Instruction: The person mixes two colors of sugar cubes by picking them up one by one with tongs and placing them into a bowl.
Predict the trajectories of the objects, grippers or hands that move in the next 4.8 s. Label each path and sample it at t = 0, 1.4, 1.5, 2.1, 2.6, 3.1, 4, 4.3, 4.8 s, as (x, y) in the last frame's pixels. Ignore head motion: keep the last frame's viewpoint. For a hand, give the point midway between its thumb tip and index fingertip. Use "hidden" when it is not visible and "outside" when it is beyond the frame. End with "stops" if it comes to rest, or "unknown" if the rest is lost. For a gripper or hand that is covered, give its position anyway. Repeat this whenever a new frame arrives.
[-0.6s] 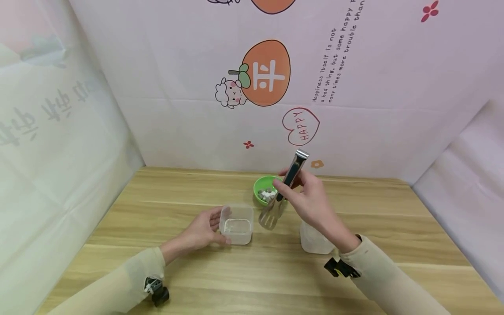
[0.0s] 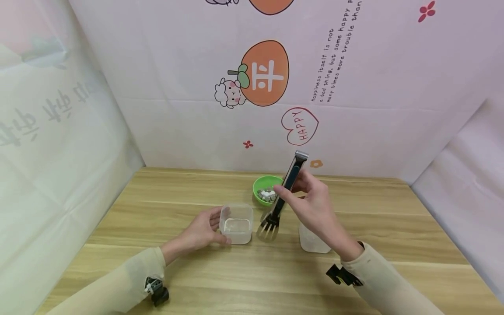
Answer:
metal tongs with dark grips: (283, 193) (291, 206) (291, 204) (294, 210) (289, 206) (292, 213) (299, 207) (305, 212) (347, 209)
left hand: (233, 224) (220, 211) (219, 209) (218, 202) (218, 198) (217, 197) (218, 199) stops
right hand: (284, 185) (287, 200) (287, 202) (290, 209) (300, 207) (307, 212) (314, 223) (326, 225) (365, 227)

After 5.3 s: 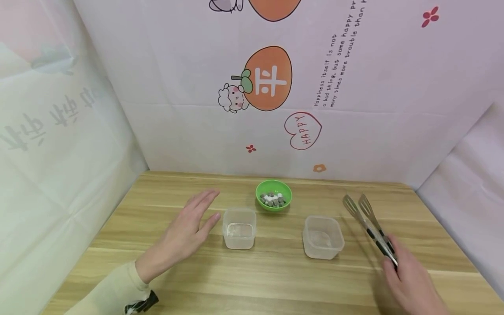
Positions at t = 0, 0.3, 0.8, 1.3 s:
metal tongs with dark grips: (373, 229) (370, 236) (368, 240) (367, 242)
right hand: (390, 247) (389, 253) (386, 254) (383, 260)

